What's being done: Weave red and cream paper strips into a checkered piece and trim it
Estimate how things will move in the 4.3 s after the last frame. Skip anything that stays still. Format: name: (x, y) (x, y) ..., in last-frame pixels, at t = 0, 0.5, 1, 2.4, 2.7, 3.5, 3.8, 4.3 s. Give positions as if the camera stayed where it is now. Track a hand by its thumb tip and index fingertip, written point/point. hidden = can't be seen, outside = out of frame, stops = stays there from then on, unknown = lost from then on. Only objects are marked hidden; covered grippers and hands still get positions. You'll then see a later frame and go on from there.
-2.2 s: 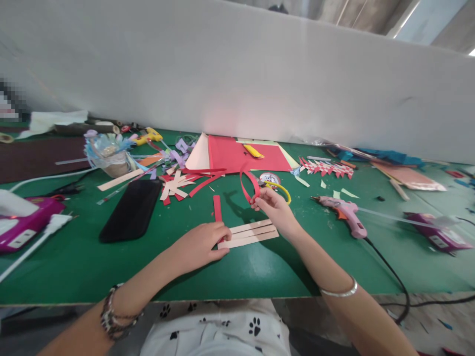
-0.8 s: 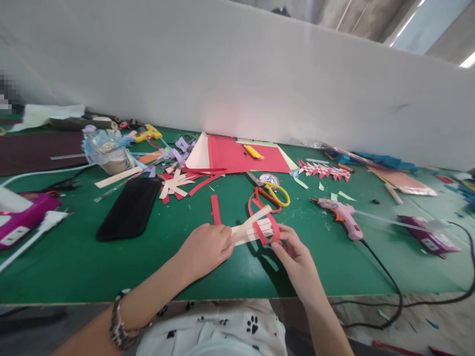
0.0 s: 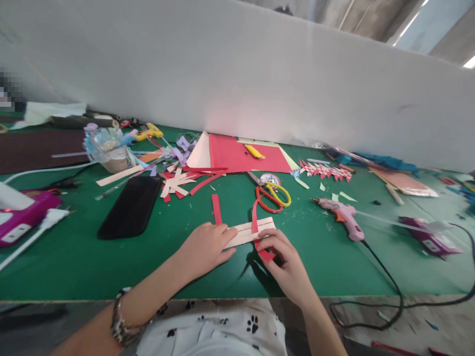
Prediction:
folded red paper strip: (257, 235) (254, 226) (254, 226) (254, 226) (253, 224) (253, 225) (257, 224) (258, 224)
left hand: (233, 248)/(231, 241) (233, 249)/(235, 239) (235, 245)/(233, 242) (249, 235)/(248, 235) stops
right hand: (262, 252)/(257, 254) (260, 248)/(252, 250) (259, 243)/(251, 244) (262, 244)/(252, 240) (263, 244)/(253, 241) (258, 244)/(254, 241) (261, 240)/(253, 239) (271, 241)/(255, 237)

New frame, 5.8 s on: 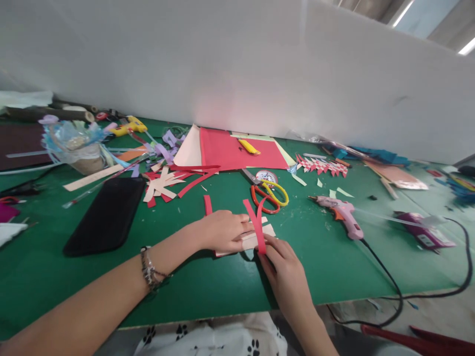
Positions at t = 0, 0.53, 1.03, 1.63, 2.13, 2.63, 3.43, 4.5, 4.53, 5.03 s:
folded red paper strip: (258, 228) (253, 232) (259, 232) (263, 232) (263, 233) (263, 233) (265, 236) (243, 242) (243, 242) (252, 231)
cream paper strip: (246, 236) (246, 239) (246, 238) (235, 240) (246, 240) (240, 243) stops
left hand: (247, 242)/(250, 235) (245, 241)/(250, 237) (243, 241)/(252, 235) (246, 245)/(261, 234) (253, 236)/(243, 237) (251, 234)/(248, 237) (252, 230)/(252, 236) (257, 234)/(250, 240) (257, 234)/(250, 240) (249, 231)/(249, 233)

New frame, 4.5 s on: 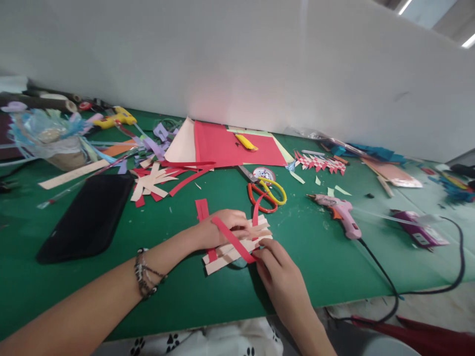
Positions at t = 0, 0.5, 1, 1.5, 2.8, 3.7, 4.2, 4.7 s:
folded red paper strip: (239, 243) (248, 232) (257, 228) (256, 225) (249, 225) (248, 225) (250, 221) (249, 217)
cream paper strip: (250, 223) (251, 223) (248, 225) (245, 225) (243, 218) (242, 225) (243, 225) (237, 228)
left hand: (253, 235)/(246, 241) (245, 232)/(245, 234) (241, 233)/(237, 234) (240, 234)/(238, 237) (244, 223)/(246, 225) (246, 227)/(252, 229) (243, 224)/(246, 227) (242, 221)/(244, 223)
right hand: (265, 258)/(252, 259) (256, 258)/(251, 261) (259, 250)/(253, 257) (255, 244)/(252, 251) (256, 247)/(248, 246) (256, 249)/(243, 246) (251, 248)/(245, 249) (255, 240)/(249, 237)

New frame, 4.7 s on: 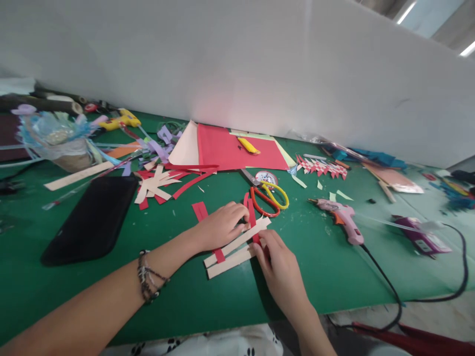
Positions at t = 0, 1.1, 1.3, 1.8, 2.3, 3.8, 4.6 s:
folded red paper strip: (252, 221) (252, 225) stops
folded red paper strip: (202, 216) (202, 216) (202, 216) (202, 216) (202, 216) (212, 229) (212, 221)
cream paper strip: (238, 258) (239, 257) (240, 255) (240, 255) (243, 253) (237, 256) (248, 249)
left hand: (245, 224)/(247, 226) (244, 225)/(253, 225) (245, 226)/(253, 227) (245, 227)/(252, 225) (248, 224)/(254, 222) (230, 258)/(223, 221) (266, 250)/(260, 215)
right hand: (258, 244)/(252, 241) (258, 249)/(255, 236) (258, 251)/(256, 236) (256, 266)/(260, 232) (267, 266)/(264, 239) (252, 256)/(242, 224) (250, 269)/(252, 222)

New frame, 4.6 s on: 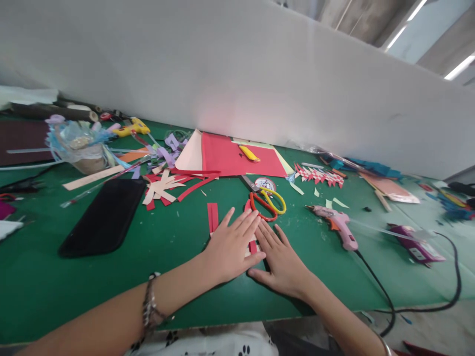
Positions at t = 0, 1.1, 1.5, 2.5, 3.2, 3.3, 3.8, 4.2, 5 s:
folded red paper strip: (251, 229) (250, 232) (248, 232) (247, 229) (247, 229) (246, 230) (245, 230) (246, 230) (240, 228)
folded red paper strip: (214, 223) (214, 223) (214, 223) (218, 218) (215, 224) (215, 225) (215, 228) (213, 234) (216, 229)
cream paper strip: hidden (245, 245) (244, 243) (242, 235) (241, 235) (240, 236) (239, 235) (239, 235) (234, 235)
cream paper strip: (247, 251) (246, 254) (245, 250) (240, 247) (237, 249) (236, 248) (236, 252) (237, 253) (234, 250)
left hand: (263, 252)/(258, 218) (248, 278)/(262, 244) (242, 301)/(261, 254) (229, 257)/(239, 236) (222, 252)/(228, 224) (220, 250)/(227, 225) (220, 252)/(229, 228) (213, 264)/(224, 226) (220, 261)/(228, 226)
right hand: (248, 271)/(251, 226) (261, 258)/(255, 226) (260, 252)/(250, 233) (260, 247)/(255, 244) (257, 254)/(252, 242) (258, 253)/(251, 249) (257, 256)/(254, 249) (256, 257)/(252, 241) (246, 265)/(237, 226)

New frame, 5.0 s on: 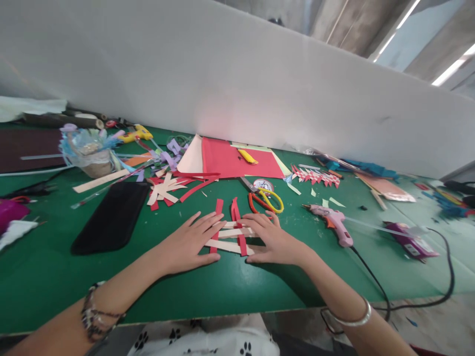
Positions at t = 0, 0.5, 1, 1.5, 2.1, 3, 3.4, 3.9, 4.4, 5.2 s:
folded red paper strip: (239, 226) (230, 224) (224, 225) (225, 223) (224, 222) (226, 222) stops
left hand: (221, 257)/(228, 224) (225, 253)/(228, 223) (226, 247)/(225, 219) (219, 253)/(222, 221) (220, 253)/(222, 234) (221, 248)/(223, 239) (219, 244)/(222, 239) (219, 246)/(222, 247) (219, 248)/(221, 249) (216, 256)/(223, 250)
right hand: (245, 261)/(237, 224) (233, 256)/(228, 226) (223, 258)/(222, 231) (227, 255)/(223, 229) (239, 249)/(238, 236) (249, 245)/(241, 244) (236, 253)/(236, 247) (236, 248)/(233, 247) (235, 247)/(233, 244) (232, 242)/(231, 240)

